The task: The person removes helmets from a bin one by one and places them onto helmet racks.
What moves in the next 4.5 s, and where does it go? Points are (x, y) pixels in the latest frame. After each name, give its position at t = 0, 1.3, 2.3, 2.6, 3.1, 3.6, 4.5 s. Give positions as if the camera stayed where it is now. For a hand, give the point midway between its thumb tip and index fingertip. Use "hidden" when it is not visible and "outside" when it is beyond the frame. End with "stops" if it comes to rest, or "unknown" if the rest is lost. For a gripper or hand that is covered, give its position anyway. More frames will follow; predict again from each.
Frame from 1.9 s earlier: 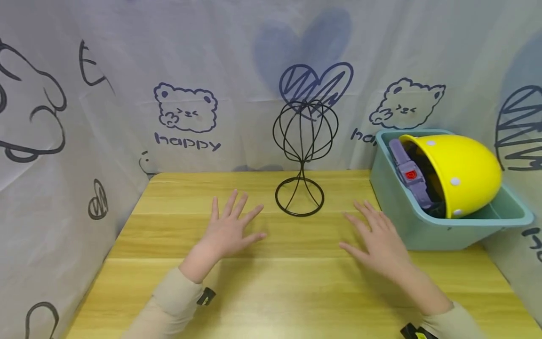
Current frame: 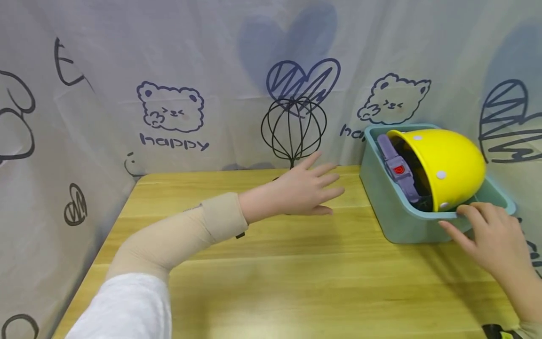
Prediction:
left hand: (333, 200) (395, 167) (399, 164) (402, 172) (400, 177) stops

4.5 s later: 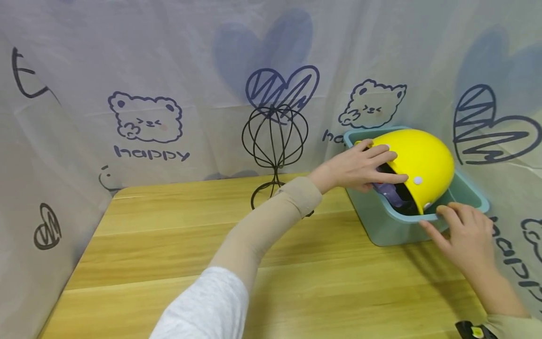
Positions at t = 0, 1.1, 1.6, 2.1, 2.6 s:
yellow hard hat: (412, 169) (417, 150) (411, 147) (409, 134) (402, 121)
left hand: (382, 182) (382, 167) (379, 163) (376, 152) (371, 141)

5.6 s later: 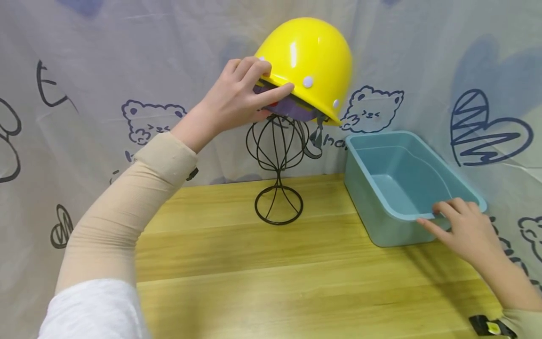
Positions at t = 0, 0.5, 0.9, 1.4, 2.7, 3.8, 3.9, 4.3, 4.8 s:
yellow hard hat: (304, 71) (294, 82) (285, 97) (282, 114) (278, 122) (277, 126) stops
left hand: (280, 105) (271, 114) (266, 127) (265, 143) (263, 160) (257, 166) (257, 168) (259, 175) (263, 183)

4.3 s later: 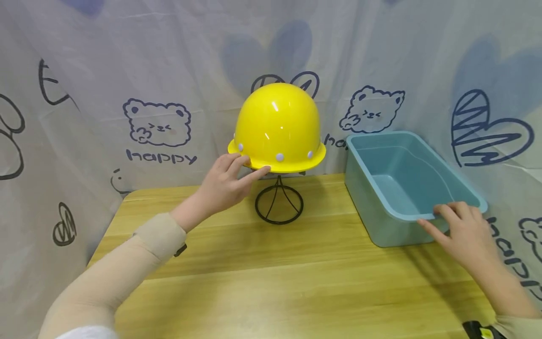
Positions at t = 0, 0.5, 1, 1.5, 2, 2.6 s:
left hand: (259, 174) (263, 182) (267, 184) (267, 187) (267, 185) (251, 192)

